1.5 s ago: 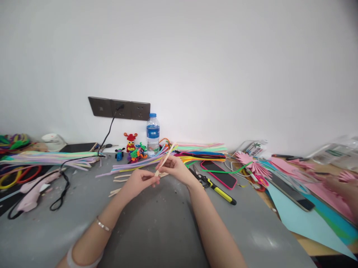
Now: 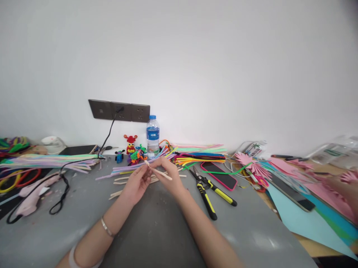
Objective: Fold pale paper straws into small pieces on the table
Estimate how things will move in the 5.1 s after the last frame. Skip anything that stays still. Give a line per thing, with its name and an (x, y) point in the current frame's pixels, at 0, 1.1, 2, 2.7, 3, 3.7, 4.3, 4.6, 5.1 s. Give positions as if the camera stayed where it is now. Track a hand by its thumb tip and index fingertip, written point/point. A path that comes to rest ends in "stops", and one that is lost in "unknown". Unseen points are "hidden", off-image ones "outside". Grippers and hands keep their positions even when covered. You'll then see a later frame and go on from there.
pale beige straw (pipe cleaner): (153, 170) (153, 167) (153, 169) (157, 174) (161, 181) (159, 178) (155, 165) (155, 167) (146, 164)
left hand: (150, 165)/(149, 165) (150, 166)/(149, 167) (151, 166)/(150, 166) (158, 177)/(159, 179) (163, 191)/(162, 196) (161, 180)/(166, 183) (156, 173)/(156, 169) (154, 171)/(154, 168) (149, 166)/(149, 164)
right hand: (152, 168)/(151, 169) (154, 166)/(154, 168) (152, 170)/(151, 169) (158, 174)/(158, 173) (160, 182)/(160, 176) (160, 175)/(161, 171) (160, 167)/(162, 164) (155, 172)/(154, 169) (156, 170)/(154, 168)

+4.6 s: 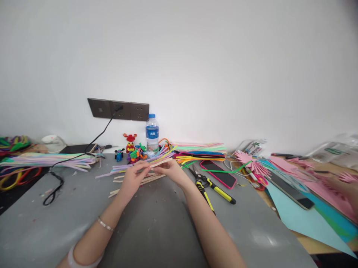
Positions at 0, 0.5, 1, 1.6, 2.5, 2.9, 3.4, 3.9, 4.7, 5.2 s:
pale beige straw (pipe cleaner): (154, 165) (145, 162) (148, 167) (146, 166) (152, 170) (152, 167) (156, 169) (155, 172) (153, 175) (153, 176)
left hand: (153, 169)/(153, 167) (148, 164)/(148, 162) (151, 167)/(150, 163) (150, 166)/(149, 162) (148, 165)/(145, 161) (146, 163)/(144, 161) (152, 170)/(152, 169) (156, 173)/(156, 177) stops

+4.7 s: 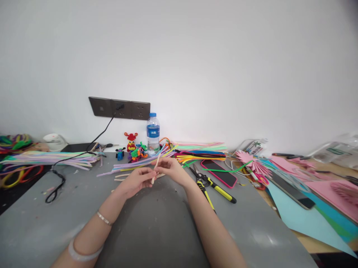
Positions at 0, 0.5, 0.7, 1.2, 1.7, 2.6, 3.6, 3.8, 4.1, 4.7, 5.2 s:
pale beige straw (pipe cleaner): (154, 173) (154, 175) (154, 175) (152, 174) (152, 172) (147, 165) (151, 166) stops
left hand: (158, 174)/(156, 178) (158, 173)/(155, 178) (157, 173)/(154, 177) (155, 172)/(151, 176) (154, 170)/(150, 176) (148, 162)/(147, 160) (152, 169)/(151, 167) (152, 168)/(152, 168) stops

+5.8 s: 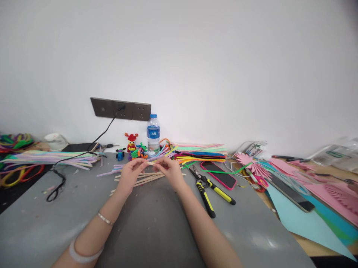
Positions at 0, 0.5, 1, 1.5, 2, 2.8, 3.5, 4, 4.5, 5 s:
pale beige straw (pipe cleaner): (150, 164) (147, 162) (143, 159) (148, 162) (155, 171) (150, 163) (150, 165) (150, 166) (152, 168) (152, 169)
pale beige straw (pipe cleaner): hidden hidden (158, 173) (166, 143) (182, 159) (192, 155) (183, 159) (186, 158) (186, 162) (179, 157)
left hand: (149, 162)/(148, 163) (149, 163)/(149, 162) (144, 159)/(145, 154) (149, 163)/(149, 157) (157, 169)/(152, 170) (152, 165)/(150, 162) (155, 168)/(154, 165) (153, 166)/(152, 164) (152, 166)/(150, 167) (153, 166)/(151, 169)
right hand: (154, 165)/(155, 166) (152, 165)/(152, 165) (157, 174)/(155, 175) (171, 152)/(170, 151) (183, 145)/(170, 160) (172, 153)/(171, 154) (161, 161)/(163, 164) (158, 165)/(162, 166) (158, 168)/(160, 167) (159, 169)/(159, 169)

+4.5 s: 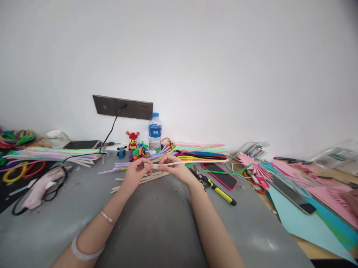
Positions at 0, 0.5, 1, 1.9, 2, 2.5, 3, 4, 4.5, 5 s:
pale beige straw (pipe cleaner): (153, 167) (154, 168) (155, 171) (157, 172) (157, 169) (168, 192) stops
pale beige straw (pipe cleaner): (188, 162) (180, 157) (175, 153) (174, 152) (178, 154) (183, 153) (170, 145) (142, 153) (157, 145) (171, 142)
pale beige straw (pipe cleaner): hidden hidden hidden hidden hidden hidden hidden (141, 179) (138, 171) (130, 150)
left hand: (154, 164)/(152, 166) (154, 165)/(152, 167) (157, 168)/(155, 171) (157, 170)/(156, 172) (155, 167)/(154, 168) (161, 181)/(162, 180) (145, 175)/(147, 176) (150, 174)/(149, 177) (146, 164)/(147, 167) (131, 155)/(134, 146)
right hand: (159, 167)/(161, 166) (160, 168)/(161, 168) (162, 173)/(161, 175) (163, 174)/(163, 175) (163, 169)/(164, 169) (164, 162)/(161, 163) (162, 163)/(161, 162) (162, 160)/(158, 165) (164, 157)/(161, 161) (163, 158)/(162, 157)

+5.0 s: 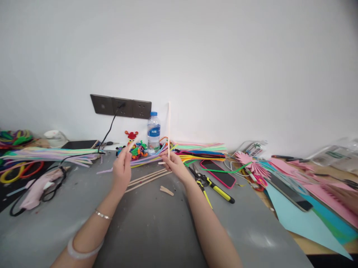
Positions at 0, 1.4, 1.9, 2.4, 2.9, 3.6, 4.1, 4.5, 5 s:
pale beige straw (pipe cleaner): (169, 141) (170, 144) (164, 160) (170, 149) (171, 148) (166, 146) (169, 152) (172, 145) (148, 138)
pale beige straw (pipe cleaner): (129, 149) (155, 159) (170, 165) (180, 157) (186, 156) (188, 163) (183, 167) (191, 159) (185, 155)
left hand: (129, 154)/(132, 146) (146, 160)/(146, 161) (162, 174)/(160, 177) (159, 169)/(155, 172) (158, 170)/(154, 171) (156, 166)/(152, 166) (157, 174)/(154, 174) (154, 168)/(153, 169) (158, 171)/(156, 172)
right hand: (162, 157)/(160, 157) (173, 149)/(169, 155) (167, 151)/(160, 158) (161, 158)/(160, 162) (161, 163)/(163, 163) (161, 164)/(167, 164) (162, 178)/(167, 175) (164, 163)/(168, 162) (159, 158)/(163, 159)

